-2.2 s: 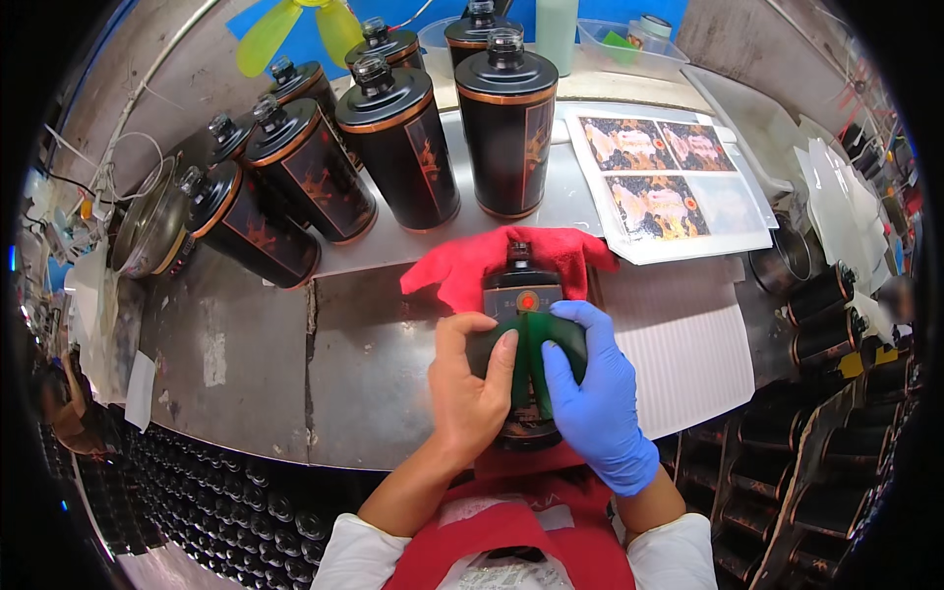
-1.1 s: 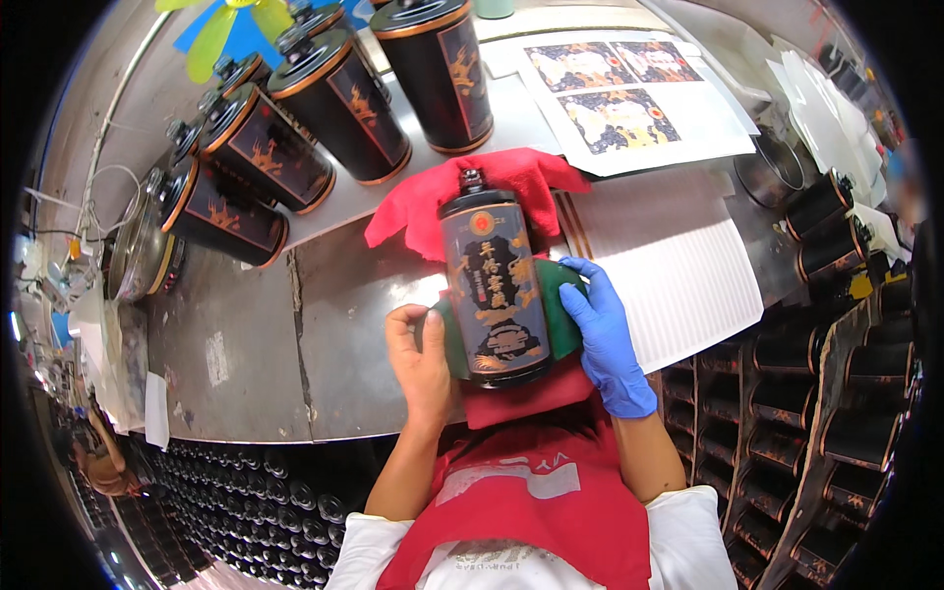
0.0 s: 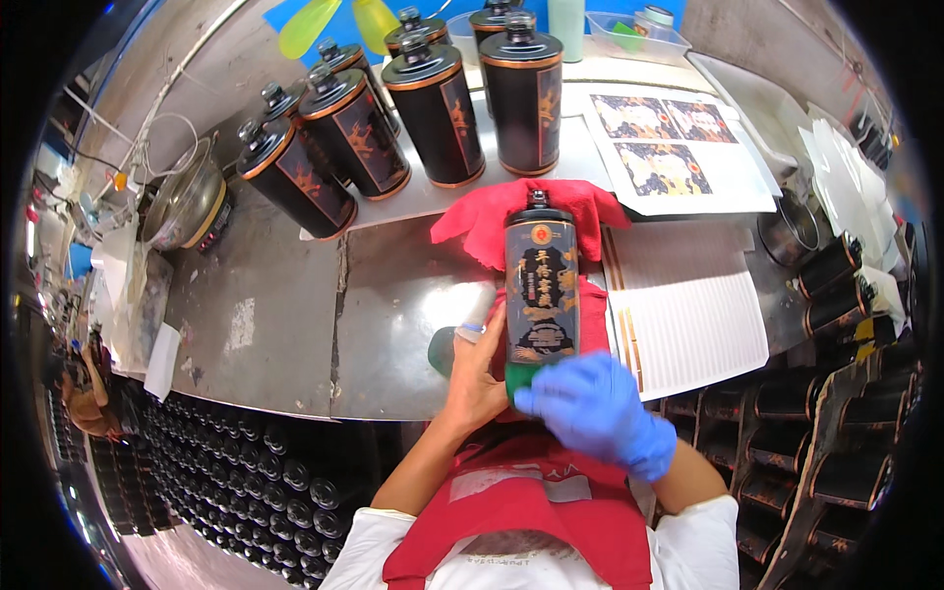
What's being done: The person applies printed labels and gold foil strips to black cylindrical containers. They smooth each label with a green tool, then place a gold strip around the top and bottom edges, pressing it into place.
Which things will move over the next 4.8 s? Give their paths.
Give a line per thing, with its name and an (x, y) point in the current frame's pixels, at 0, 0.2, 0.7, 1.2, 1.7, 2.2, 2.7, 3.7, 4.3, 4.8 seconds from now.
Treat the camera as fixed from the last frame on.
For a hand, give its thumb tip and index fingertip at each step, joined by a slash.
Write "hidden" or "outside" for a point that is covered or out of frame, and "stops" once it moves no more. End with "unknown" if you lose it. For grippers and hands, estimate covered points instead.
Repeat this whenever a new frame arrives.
black labeled bottle: (541, 285) (543, 286) (536, 295) (544, 291) (543, 288) (538, 287) (554, 288) (509, 288) (537, 278) (548, 286)
green plastic squeegee: (525, 382) (556, 350) (580, 200) (591, 194) (570, 248) (532, 328) (538, 413) (567, 148) (657, 355) (680, 463)
left hand: (537, 370)/(507, 300) (539, 372)/(509, 302) (518, 385)/(514, 319) (536, 374)/(523, 313) (547, 385)/(512, 321) (534, 376)/(508, 322) (552, 376)/(510, 309) (524, 406)/(513, 303) (549, 379)/(496, 296) (566, 375)/(518, 285)
right hand: (547, 405)/(524, 400) (571, 374)/(559, 356) (583, 204)/(588, 187) (582, 212)/(586, 195) (575, 258)/(578, 238) (559, 348)/(532, 337) (577, 408)/(548, 395) (560, 154)/(554, 139) (593, 381)/(596, 374) (708, 416)/(695, 428)

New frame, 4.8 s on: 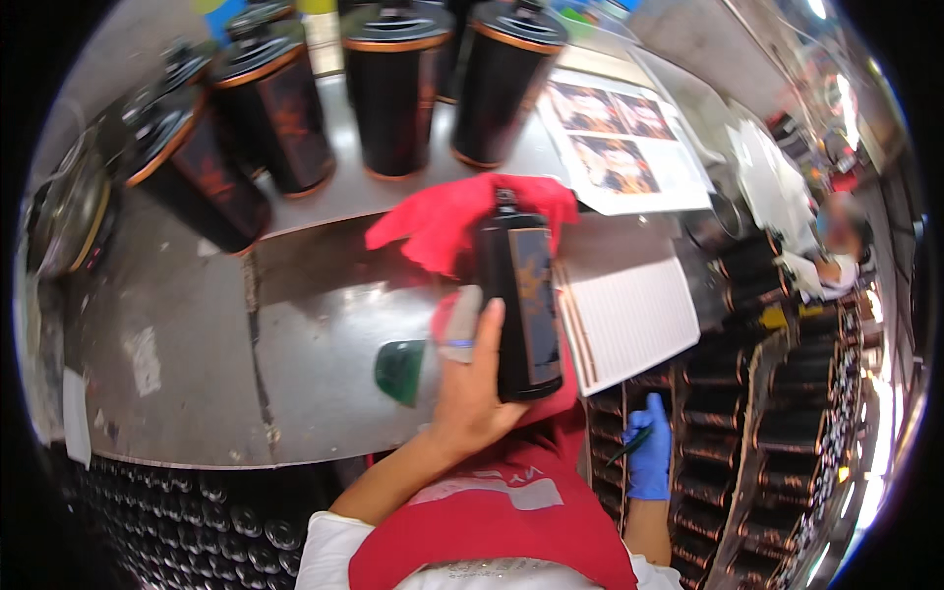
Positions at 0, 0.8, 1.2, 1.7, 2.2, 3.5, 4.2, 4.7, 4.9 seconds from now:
green plastic squeegee: (634, 442) (582, 424) (598, 451) (649, 445) (682, 359) (664, 282) (656, 282) (652, 285) (645, 280)
gold foil strip: (578, 317) (578, 317) (610, 320) (667, 342) (686, 322) (589, 198) (575, 202) (575, 209) (569, 219)
left hand: (538, 387)/(493, 303) (527, 388)/(488, 302) (517, 396)/(473, 303) (502, 387)/(464, 307) (504, 385)/(476, 321) (480, 235)/(476, 237) (469, 243)/(454, 242) (460, 242)/(441, 250) (584, 397)/(574, 321)
right hand: (654, 399)/(643, 411) (599, 373)/(592, 380) (597, 410)/(589, 403) (644, 387)/(618, 394) (654, 362)/(657, 358) (636, 231)/(637, 238) (629, 234)/(631, 239) (625, 232)/(625, 238) (620, 231)/(620, 238)

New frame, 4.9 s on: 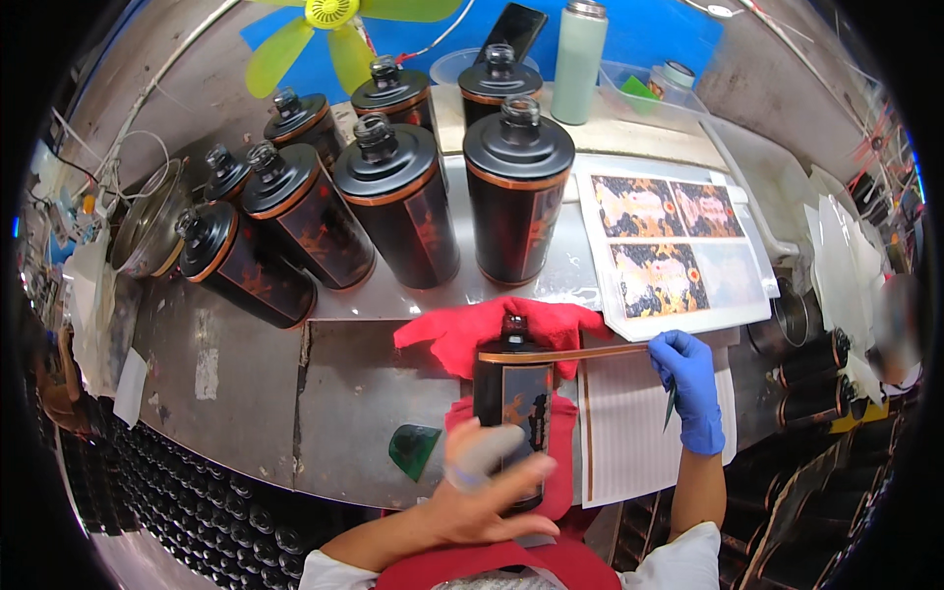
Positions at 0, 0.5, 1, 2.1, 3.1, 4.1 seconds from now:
green plastic squeegee: (670, 401) (642, 418) (605, 425) (575, 424) (616, 421) (543, 366)
gold foil strip: (563, 354) (536, 357) (521, 357) (504, 360) (509, 358) (487, 347)
left hand: (553, 518)/(545, 456) (522, 531)/(483, 449) (509, 526)/(484, 455) (539, 531)/(528, 456) (531, 374)/(453, 299) (527, 504)/(553, 468)
right hand: (653, 345)/(653, 352) (620, 353)/(624, 360) (576, 358)/(579, 362) (539, 356)/(544, 362) (616, 423)/(613, 383) (540, 369)/(554, 329)

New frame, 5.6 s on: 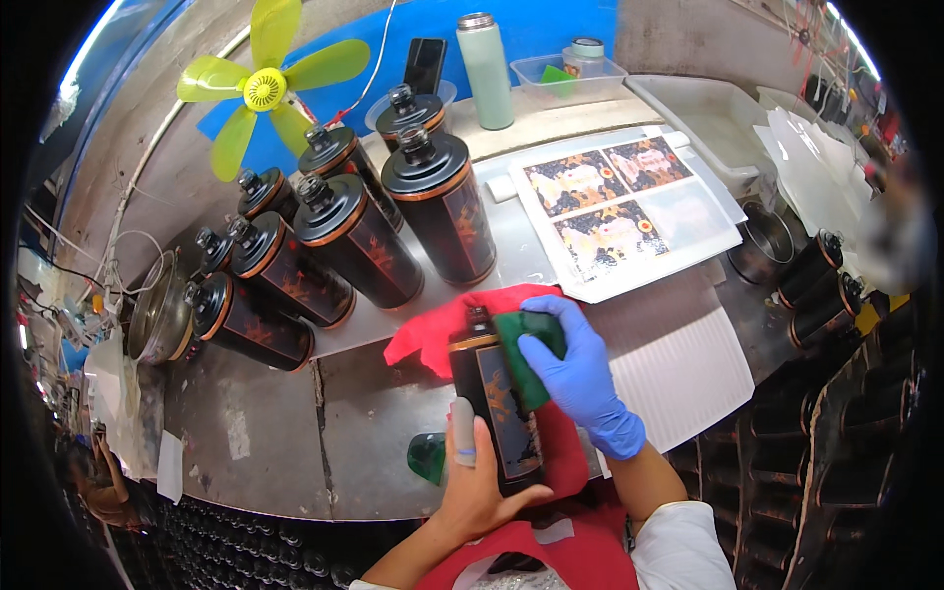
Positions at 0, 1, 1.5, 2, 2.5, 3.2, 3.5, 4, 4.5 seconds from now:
green plastic squeegee: (531, 351) (646, 367) (638, 506) (635, 521) (692, 516) (700, 528) (640, 484) (684, 513) (673, 510)
gold foil strip: (474, 342) (485, 338) (480, 333) (485, 330) (490, 325) (481, 326) (488, 327) (492, 328) (474, 340)
gold foil strip: (565, 404) (565, 404) (565, 404) (591, 416) (605, 434) (625, 438) (622, 427) (618, 481) (612, 549)
left hand: (545, 497)/(469, 420) (525, 497)/(470, 404) (519, 485)/(453, 411) (522, 480)/(457, 410) (519, 466)/(458, 411) (522, 471)/(461, 413) (526, 468)/(476, 418) (531, 467)/(471, 413) (505, 512)/(463, 461)
right hand: (526, 341)/(533, 309) (619, 309)/(621, 322) (629, 471)/(660, 459) (630, 472)/(629, 477) (678, 455)/(678, 455) (698, 487)/(703, 479) (644, 439)/(668, 442) (667, 476)/(660, 469) (617, 490)/(605, 487)

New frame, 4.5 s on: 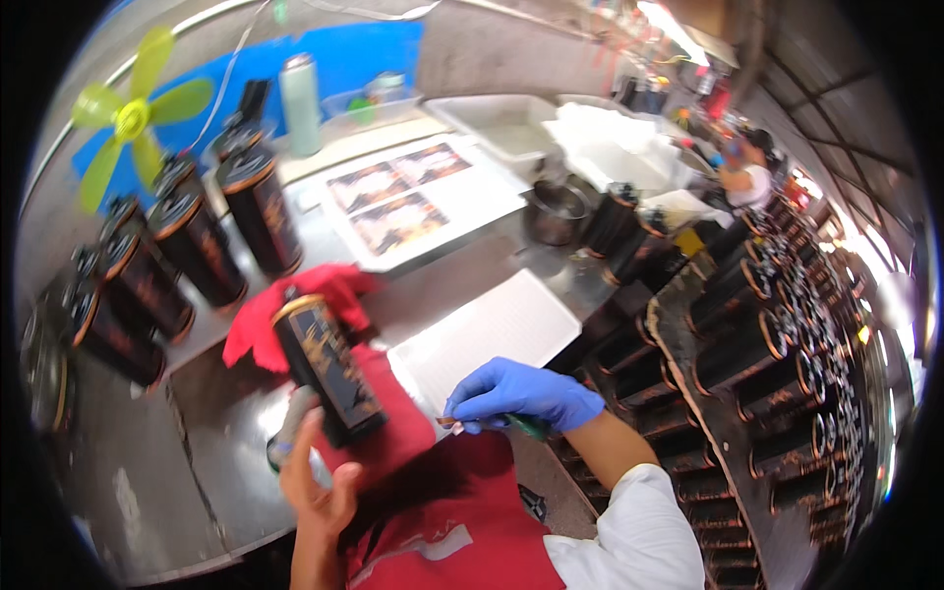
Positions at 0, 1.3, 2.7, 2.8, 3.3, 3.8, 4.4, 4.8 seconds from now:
green plastic squeegee: (528, 425) (492, 420) (508, 413) (506, 412) (514, 415) (505, 429) (498, 420) (497, 418)
gold foil strip: (447, 423) (328, 421) (331, 406) (333, 406) (330, 409) (314, 403) (340, 410) (340, 408)
left hand: (361, 462)/(305, 410) (354, 448)/(347, 451) (362, 443)/(335, 438) (363, 444)/(336, 439) (365, 446)/(337, 434) (378, 445)/(372, 430) (355, 445)/(351, 449) (357, 444)/(353, 449)
right hand: (460, 416)/(451, 422) (436, 400)/(440, 402) (450, 401)/(456, 399) (448, 399)/(454, 397) (459, 402)/(461, 400) (451, 419)/(453, 414) (443, 404)/(447, 403) (443, 401)/(446, 401)

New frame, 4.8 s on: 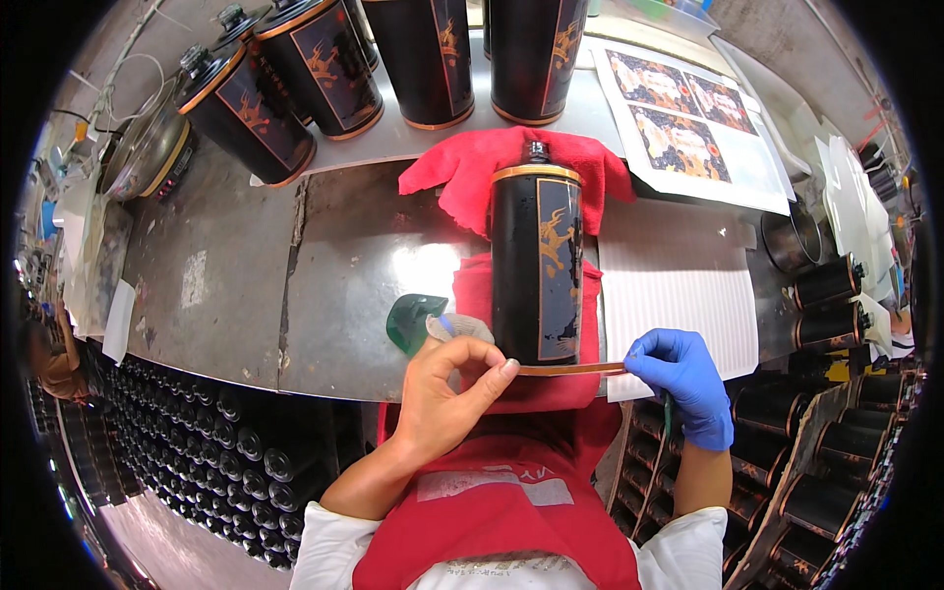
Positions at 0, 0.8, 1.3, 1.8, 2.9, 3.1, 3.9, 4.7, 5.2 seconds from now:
green plastic squeegee: (667, 419) (665, 414) (662, 412) (668, 405) (645, 417) (659, 424) (622, 419) (602, 433) (600, 432)
gold foil strip: (571, 369) (567, 368) (566, 367) (593, 365) (538, 378) (553, 379) (536, 377) stops
left hand: (512, 368)/(501, 368) (507, 365)/(496, 347) (510, 367)/(489, 339) (570, 390)/(597, 304) (528, 382)/(466, 261) (542, 379)/(552, 286) (550, 377)/(534, 259) (531, 368)/(493, 258) (531, 371)/(492, 257)
right hand: (627, 366)/(627, 365) (625, 359)/(624, 361) (623, 356)/(621, 358) (625, 359)/(624, 361) (594, 373)/(595, 374) (606, 382)/(605, 381) (574, 369)/(572, 370) (559, 367)/(562, 370) (556, 368)/(560, 371)

